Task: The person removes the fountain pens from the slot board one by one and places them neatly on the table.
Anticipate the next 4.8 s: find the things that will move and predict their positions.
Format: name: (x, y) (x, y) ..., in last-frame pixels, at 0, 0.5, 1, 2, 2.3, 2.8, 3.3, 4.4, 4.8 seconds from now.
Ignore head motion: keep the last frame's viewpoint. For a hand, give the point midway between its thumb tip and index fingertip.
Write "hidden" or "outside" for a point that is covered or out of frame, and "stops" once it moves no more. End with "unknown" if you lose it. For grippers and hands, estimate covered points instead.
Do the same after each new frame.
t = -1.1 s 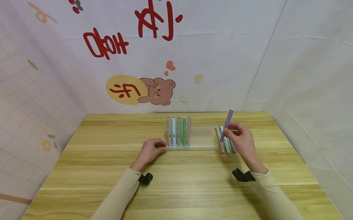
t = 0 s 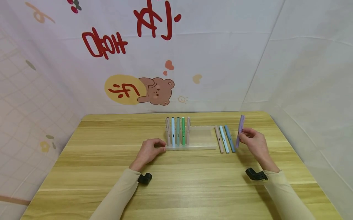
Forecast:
purple fountain pen: (240, 131) (239, 134) (237, 136) (235, 136) (234, 137) (235, 137) (235, 137) hidden hidden
right hand: (242, 132) (242, 135) (240, 137) (237, 137) (236, 138) (237, 139) (237, 140) (229, 132) (215, 134)

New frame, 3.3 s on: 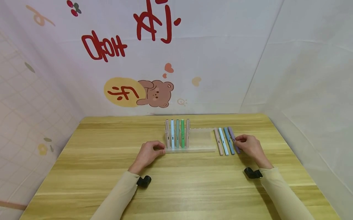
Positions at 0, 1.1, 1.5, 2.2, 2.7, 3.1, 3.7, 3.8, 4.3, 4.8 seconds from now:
beige-pink fountain pen: (188, 133) (188, 133) (188, 133) (188, 133) (188, 133) (188, 133) (190, 130) (190, 130) (200, 130) (222, 129)
right hand: (236, 142) (228, 134) (214, 136) (193, 139) (188, 138) (188, 139) (190, 135) (191, 134) (200, 134) (222, 134)

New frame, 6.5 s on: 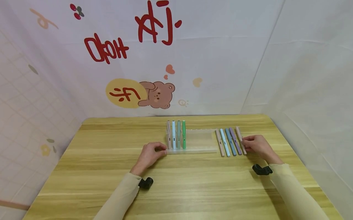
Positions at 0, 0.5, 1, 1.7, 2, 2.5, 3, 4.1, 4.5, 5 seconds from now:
bright green fountain pen: (184, 134) (184, 134) (184, 134) (184, 134) (184, 134) (184, 134) (184, 134) (185, 131) (188, 130) (192, 130)
right hand: (244, 142) (243, 143) (246, 141) (231, 136) (219, 138) (195, 141) (185, 139) (185, 136) (187, 135) (191, 135)

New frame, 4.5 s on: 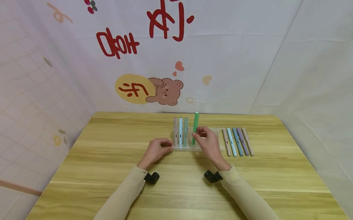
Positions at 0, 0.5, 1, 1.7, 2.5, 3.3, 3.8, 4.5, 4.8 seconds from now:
bright green fountain pen: (195, 128) (199, 129) (206, 128) (219, 127) (236, 127) (250, 129) (257, 132) (260, 136) (259, 136)
right hand: (194, 133) (198, 133) (205, 132) (218, 132) (236, 132) (251, 133) (259, 135) (262, 138) (261, 138)

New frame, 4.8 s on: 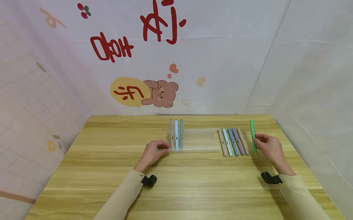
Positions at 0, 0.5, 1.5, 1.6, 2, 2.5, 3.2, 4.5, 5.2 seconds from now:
bright green fountain pen: (253, 136) (252, 138) (249, 141) stops
right hand: (256, 138) (254, 140) (251, 142) (251, 142) (250, 143) (251, 142) (255, 136) (233, 134) (205, 138)

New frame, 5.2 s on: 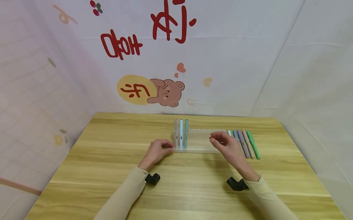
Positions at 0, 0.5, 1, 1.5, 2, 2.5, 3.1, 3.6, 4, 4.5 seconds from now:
gray-green fountain pen: (186, 133) (186, 133) (186, 133) (186, 133) (191, 130) (204, 129) (224, 129) (239, 129) (250, 130) (258, 132)
right hand: (211, 138) (195, 140) (188, 139) (186, 140) (190, 135) (204, 134) (225, 133) (240, 133) (252, 134) (261, 136)

